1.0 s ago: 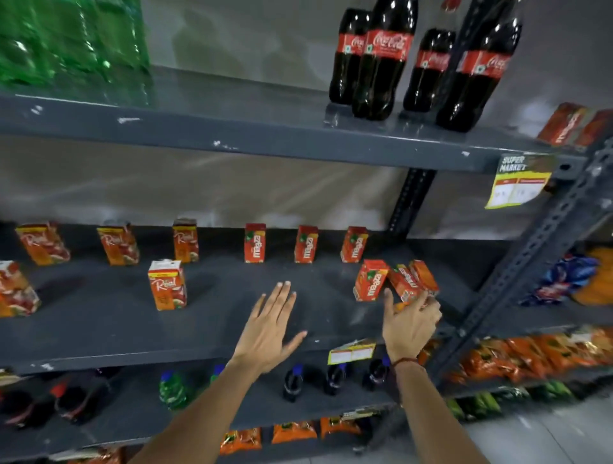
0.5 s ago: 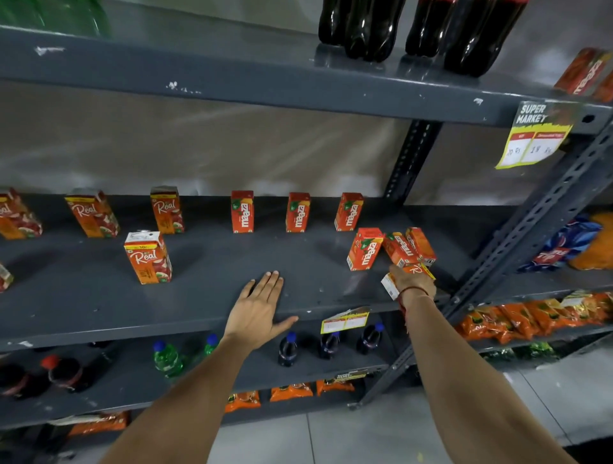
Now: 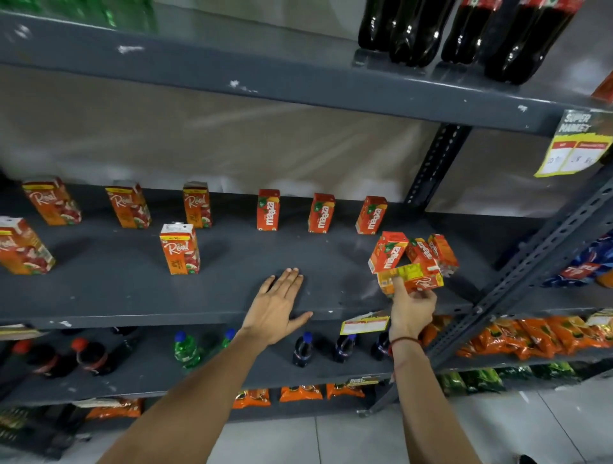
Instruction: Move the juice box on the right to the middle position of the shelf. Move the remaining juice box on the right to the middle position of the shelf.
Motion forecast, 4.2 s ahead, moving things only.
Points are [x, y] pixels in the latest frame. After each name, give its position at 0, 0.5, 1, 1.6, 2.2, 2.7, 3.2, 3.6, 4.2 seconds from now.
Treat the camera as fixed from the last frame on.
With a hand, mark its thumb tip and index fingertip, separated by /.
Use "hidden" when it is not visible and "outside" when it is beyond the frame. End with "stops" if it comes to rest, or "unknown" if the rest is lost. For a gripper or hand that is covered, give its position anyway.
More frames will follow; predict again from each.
orange Real juice box: [410, 278] [214, 252] [111, 241] [108, 247] stops
red Maaza juice box: [421, 253] [421, 253] [421, 253] [421, 253] [421, 253] [417, 250] [417, 267] [382, 260] [340, 252]
left hand: [311, 308]/[298, 270] [140, 313]/[126, 296] [95, 328]/[85, 303] [89, 326]/[86, 301] [278, 307]/[273, 284] [318, 304]/[295, 285] [316, 310]/[296, 280] stops
right hand: [394, 280]/[411, 286] [188, 269]/[217, 261] [89, 259]/[122, 246] [97, 275]/[134, 257] [349, 292]/[356, 289] [412, 263]/[430, 252] [411, 263]/[427, 271] [362, 265]/[386, 262] [357, 268]/[376, 262]

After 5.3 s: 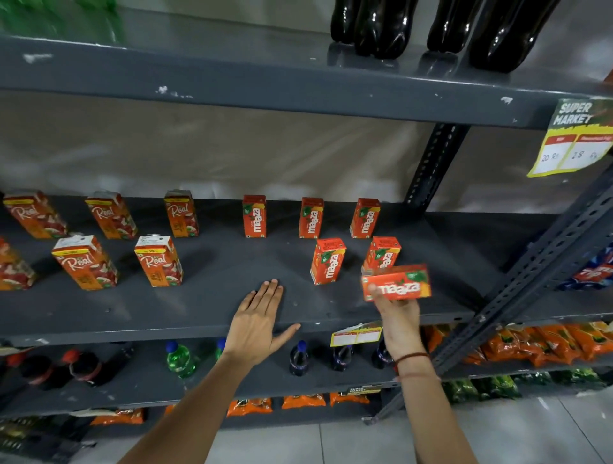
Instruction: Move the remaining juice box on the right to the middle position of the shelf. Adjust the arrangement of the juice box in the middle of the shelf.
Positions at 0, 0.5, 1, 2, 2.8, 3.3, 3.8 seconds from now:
red Maaza juice box: [328, 260] [328, 260] [328, 260] [317, 259] stops
red Maaza juice box: [396, 284] [265, 255] [261, 259] [254, 258] stops
left hand: [296, 323]/[274, 296] [254, 327]/[236, 300] [265, 295]/[232, 275] [269, 278]/[252, 280] [114, 293]/[72, 289] [111, 280]/[88, 282] [113, 287]/[89, 285]
right hand: [369, 287]/[380, 274] [253, 278]/[266, 252] [311, 289]/[328, 281] [298, 274]/[323, 268] [168, 294]/[200, 278] [147, 279]/[177, 273] [148, 279]/[180, 273]

